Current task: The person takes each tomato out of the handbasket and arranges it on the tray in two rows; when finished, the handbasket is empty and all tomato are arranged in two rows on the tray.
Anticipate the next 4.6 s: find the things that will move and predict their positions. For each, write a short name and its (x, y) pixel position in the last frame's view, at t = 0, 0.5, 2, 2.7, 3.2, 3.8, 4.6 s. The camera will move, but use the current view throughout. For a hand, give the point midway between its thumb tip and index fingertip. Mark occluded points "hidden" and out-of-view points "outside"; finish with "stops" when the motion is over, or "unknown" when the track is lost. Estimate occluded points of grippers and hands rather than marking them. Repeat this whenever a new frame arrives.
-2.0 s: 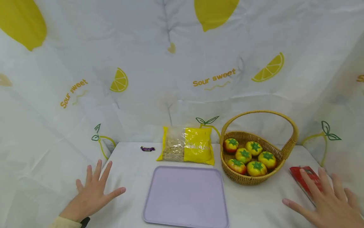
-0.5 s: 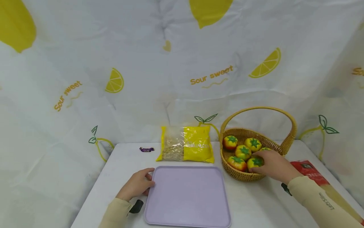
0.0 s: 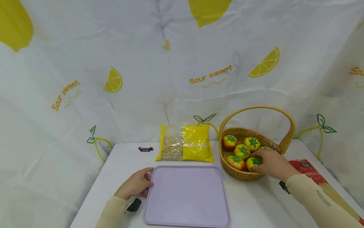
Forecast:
yellow-red tomato: (255, 163) (255, 159) (169, 171) (163, 176) stops
right hand: (257, 164) (256, 159) (169, 171) (162, 176) (162, 176) (163, 174) (234, 156)

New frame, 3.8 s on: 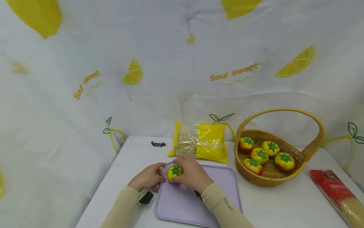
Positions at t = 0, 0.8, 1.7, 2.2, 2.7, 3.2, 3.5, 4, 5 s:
yellow-red tomato: (284, 162) (284, 162) (284, 161) (283, 160) (284, 158) (269, 153) (251, 155) (218, 162) (199, 175)
right hand: (176, 172) (254, 161) (287, 161) (287, 162) (286, 157) (269, 154) (251, 154) (220, 162) (200, 175)

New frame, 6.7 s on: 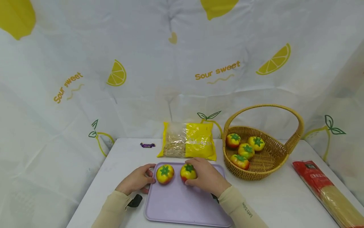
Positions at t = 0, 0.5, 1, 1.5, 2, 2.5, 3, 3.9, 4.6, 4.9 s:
yellow-red tomato: (240, 162) (240, 162) (240, 162) (240, 162) (239, 160) (239, 161) (241, 157) (228, 158) (212, 171) (211, 174)
right hand: (190, 173) (190, 171) (227, 158) (243, 158) (243, 159) (242, 159) (245, 157) (231, 158) (216, 172) (214, 175)

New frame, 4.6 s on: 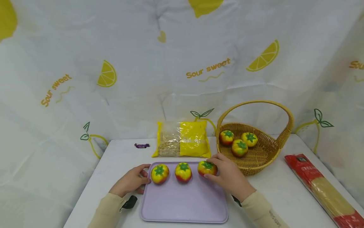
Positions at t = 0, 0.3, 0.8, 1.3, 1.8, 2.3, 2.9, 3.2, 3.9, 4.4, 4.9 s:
yellow-red tomato: (239, 148) (239, 148) (239, 148) (239, 148) (239, 148) (239, 148) (240, 147) (240, 147) (240, 149) (233, 149) (197, 161)
right hand: (210, 170) (209, 172) (209, 174) (209, 173) (209, 173) (224, 159) (244, 149) (243, 148) (244, 149) (236, 149) (200, 162)

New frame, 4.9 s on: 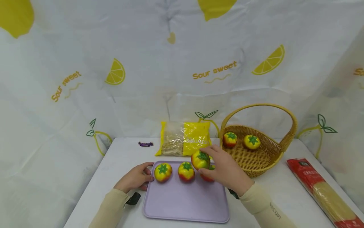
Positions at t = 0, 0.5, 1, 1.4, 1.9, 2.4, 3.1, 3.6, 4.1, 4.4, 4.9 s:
yellow-red tomato: (201, 160) (172, 184) (160, 195) (158, 197) (158, 198) (158, 199) (157, 199) stops
right hand: (204, 161) (173, 185) (160, 198) (159, 199) (159, 200) (160, 200) (158, 200) (184, 178) (246, 149) (257, 141) (254, 141)

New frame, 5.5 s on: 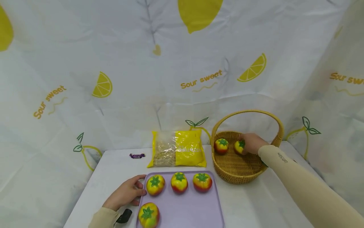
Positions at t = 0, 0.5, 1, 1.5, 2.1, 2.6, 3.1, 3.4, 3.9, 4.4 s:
yellow-red tomato: (241, 147) (239, 148) (233, 156) (199, 183) (183, 206) (181, 206) (180, 209) (180, 209) (180, 209) (175, 211)
right hand: (245, 147) (241, 150) (234, 158) (202, 185) (184, 209) (182, 209) (181, 213) stops

